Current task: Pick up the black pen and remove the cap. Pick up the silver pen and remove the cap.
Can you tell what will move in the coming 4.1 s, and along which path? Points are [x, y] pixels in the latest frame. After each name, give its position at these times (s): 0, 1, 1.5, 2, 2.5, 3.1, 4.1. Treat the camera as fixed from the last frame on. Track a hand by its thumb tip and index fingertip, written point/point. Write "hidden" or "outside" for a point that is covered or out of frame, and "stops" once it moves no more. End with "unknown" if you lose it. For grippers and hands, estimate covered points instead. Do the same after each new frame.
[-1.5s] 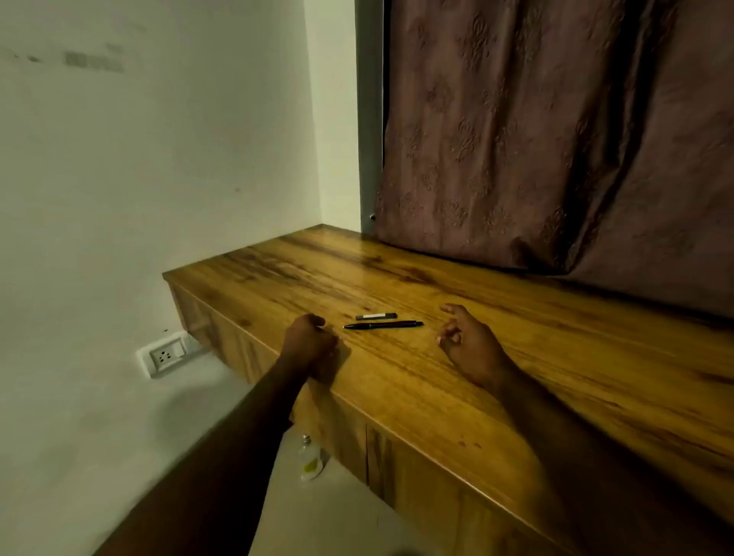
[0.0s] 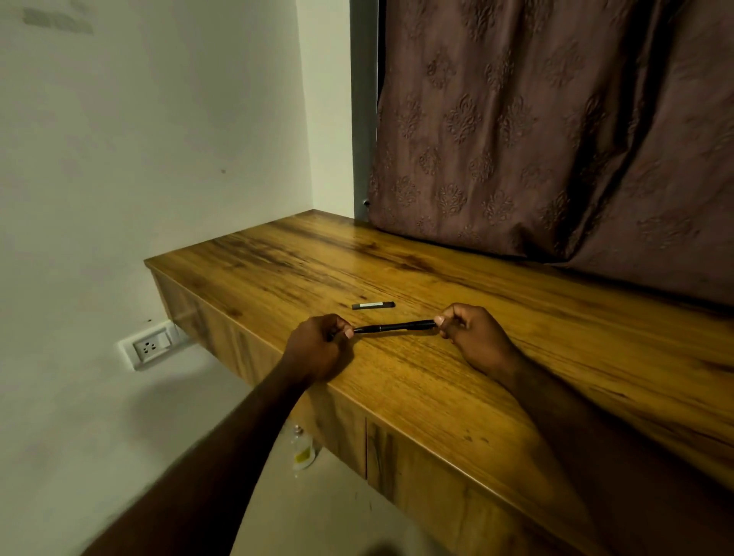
black pen: [393, 328] [417, 325] [418, 327] [415, 323] [418, 325] [417, 326] [423, 324]
small narrow black pen cap: [438, 323] [443, 321] [444, 324] [448, 314] [467, 317] [462, 321] hidden
left hand: [353, 331]/[353, 339] [401, 328]/[401, 335] [400, 328]/[402, 341] [411, 315]/[399, 338] [406, 323]/[401, 339] [403, 326]/[403, 340] [409, 324]/[406, 332]
right hand: [435, 315]/[438, 331] [440, 324]/[435, 321] [441, 324]/[439, 322] [455, 316]/[449, 313] [476, 313]/[463, 310] [469, 318]/[453, 317] [447, 320]/[445, 318]

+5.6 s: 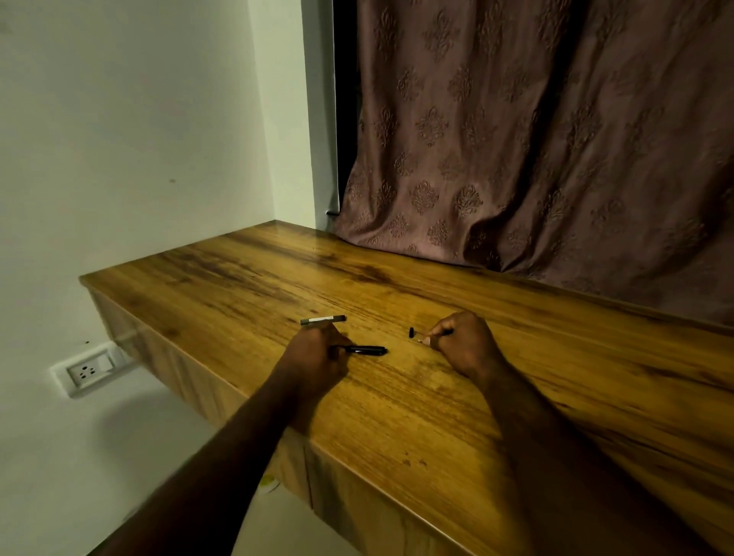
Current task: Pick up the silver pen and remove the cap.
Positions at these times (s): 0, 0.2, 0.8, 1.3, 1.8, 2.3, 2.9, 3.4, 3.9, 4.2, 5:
slim silver lead case: [322, 320] [322, 320] [322, 320] [325, 318] [357, 314] [389, 353] [389, 352] [372, 340] [378, 344] [397, 351] [413, 340]
small square dark case cap: [341, 318] [341, 318] [341, 318] [341, 317] [374, 303] [405, 346] [405, 342] [409, 360] [412, 378] stops
left hand: [342, 348]/[346, 356] [343, 347]/[347, 356] [281, 315]/[285, 311] [321, 320]/[320, 324] [345, 321]/[349, 321] [405, 355]/[391, 349] [407, 355]/[387, 354] [382, 346]/[377, 335] [394, 343]/[386, 337] [410, 358]/[401, 341] [391, 348]/[400, 331]
right hand: [422, 343]/[428, 349] [420, 344]/[425, 347] [369, 353]/[369, 336] [372, 349]/[370, 332] [394, 309]/[400, 332] [403, 332]/[405, 360] [404, 338]/[403, 347] [404, 360]/[407, 361] [421, 355]/[413, 353] [414, 336]/[407, 347] [421, 342]/[415, 344]

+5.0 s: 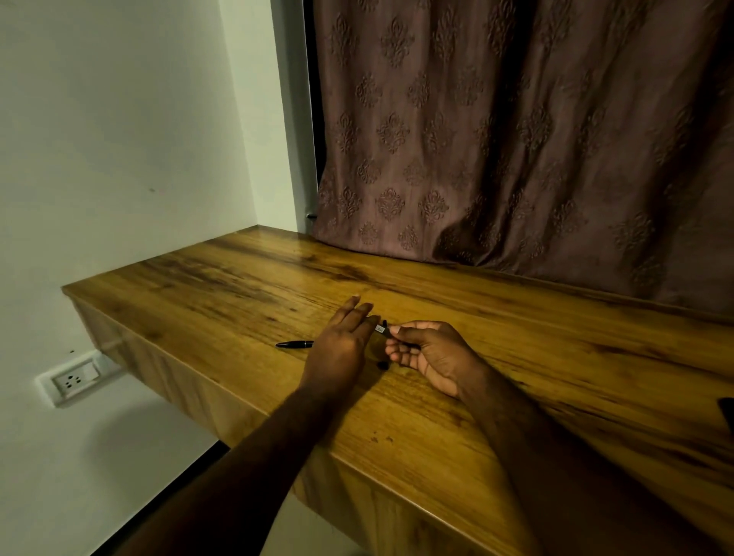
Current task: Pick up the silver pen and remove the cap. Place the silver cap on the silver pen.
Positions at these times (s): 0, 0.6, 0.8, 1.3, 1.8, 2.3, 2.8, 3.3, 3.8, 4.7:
slim silver lead case: [378, 328] [374, 328] [372, 325] [375, 327] [371, 324] [367, 323] [353, 315] [357, 316] [351, 310] [350, 311]
left hand: [362, 338]/[371, 323] [365, 338]/[366, 324] [369, 340]/[366, 322] [365, 339]/[366, 323] [363, 329]/[363, 317] [367, 328]/[362, 318] [345, 323]/[351, 309] [348, 319]/[354, 307] [345, 316]/[347, 302] [344, 318]/[346, 302]
right hand: [390, 332]/[385, 334] [394, 322]/[384, 331] [398, 317]/[383, 328] [392, 327]/[384, 329] [391, 328]/[385, 327] [394, 328]/[390, 328] [415, 321]/[413, 321] [420, 321]/[418, 326] [409, 311]/[411, 315] [395, 327]/[402, 336]

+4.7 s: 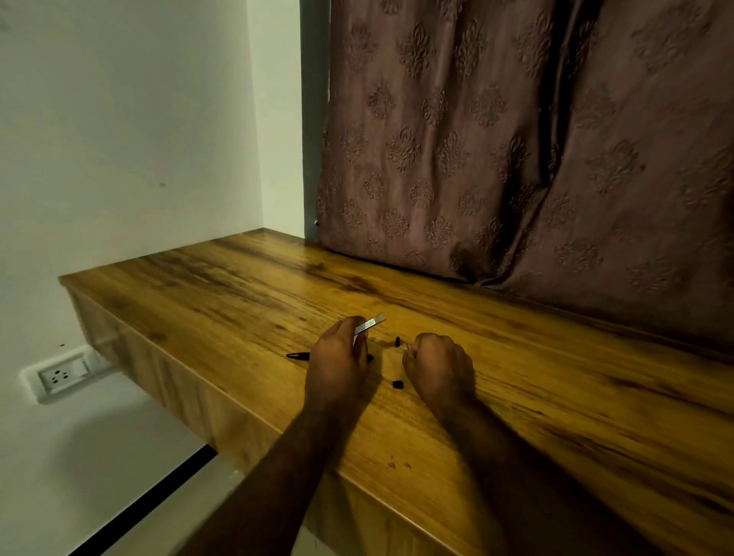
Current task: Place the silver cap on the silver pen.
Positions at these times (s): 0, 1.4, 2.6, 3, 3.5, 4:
slim silver lead case: [367, 326] [376, 331] [401, 348] [398, 352] [351, 324] [322, 324]
small square dark case cap: [398, 384] [398, 385] [415, 345] [412, 352] [366, 319] [332, 323]
left hand: [360, 333]/[363, 317] [367, 336]/[370, 326] [400, 355]/[397, 341] [410, 354]/[398, 347] [347, 328]/[349, 324] [307, 331]/[312, 328]
right hand: [410, 345]/[416, 355] [392, 385]/[389, 387] [421, 350]/[416, 340] [418, 354]/[411, 343] [421, 343]/[415, 341] [417, 337]/[412, 352]

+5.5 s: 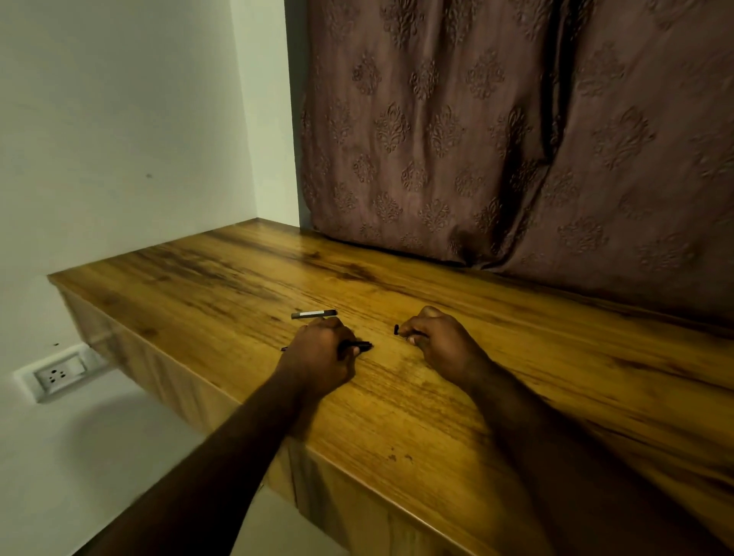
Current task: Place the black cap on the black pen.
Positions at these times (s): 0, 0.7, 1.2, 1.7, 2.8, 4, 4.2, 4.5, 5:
black pen: [343, 346] [343, 347] [346, 328] [352, 327] [354, 327] [350, 325] [350, 325] [354, 325] [361, 321]
left hand: [354, 350]/[354, 341] [357, 349]/[356, 344] [355, 333]/[350, 327] [360, 333]/[355, 327] [362, 333]/[357, 329] [360, 331]/[358, 327] [361, 333]/[358, 325] [364, 331]/[358, 325] [369, 327]/[366, 325]
right hand: [412, 337]/[399, 330] [411, 330]/[402, 332] [408, 312]/[406, 309] [398, 309]/[394, 309] [391, 315]/[387, 315] [414, 328]/[417, 330] [405, 336]/[404, 333] [413, 323]/[410, 328] [385, 320]/[381, 312]

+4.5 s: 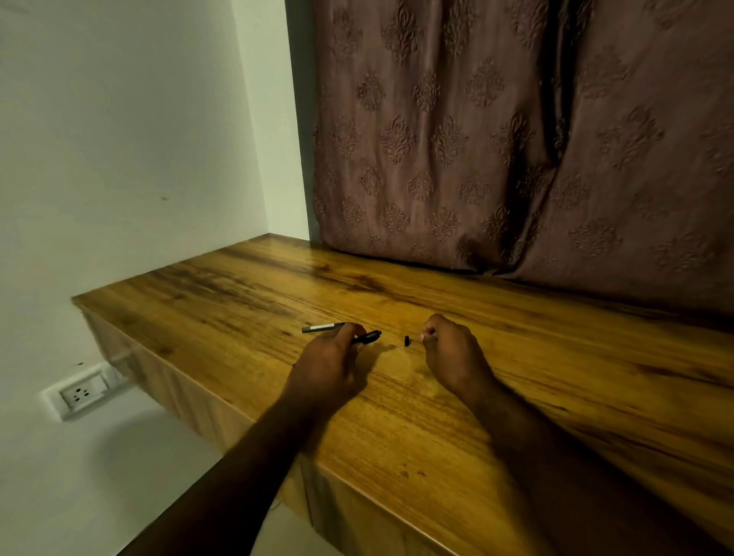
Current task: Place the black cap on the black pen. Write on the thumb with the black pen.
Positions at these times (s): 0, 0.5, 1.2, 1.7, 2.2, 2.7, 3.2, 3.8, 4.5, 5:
black pen: [357, 340] [362, 339] [363, 344] [359, 341] [360, 343] [363, 345] [365, 341] [401, 324] [406, 332] [426, 313]
small narrow black pen cap: [407, 340] [407, 340] [407, 340] [407, 340] [406, 336] [388, 341] [389, 336] [449, 304] [438, 296] [458, 276]
left hand: [372, 344]/[367, 337] [377, 340]/[375, 337] [383, 348]/[376, 344] [374, 342]/[367, 343] [375, 343]/[368, 344] [374, 347]/[370, 347] [381, 346]/[373, 343] [366, 336]/[373, 338] [381, 358]/[389, 362] [368, 366]/[376, 353]
right hand: [423, 334]/[421, 339] [394, 331]/[390, 324] [391, 336]/[384, 340] [412, 333]/[410, 307] [411, 338]/[405, 332] [396, 342]/[391, 337] [389, 318]/[385, 352] [433, 304]/[427, 309] [409, 315]/[434, 285] [420, 307]/[454, 266]

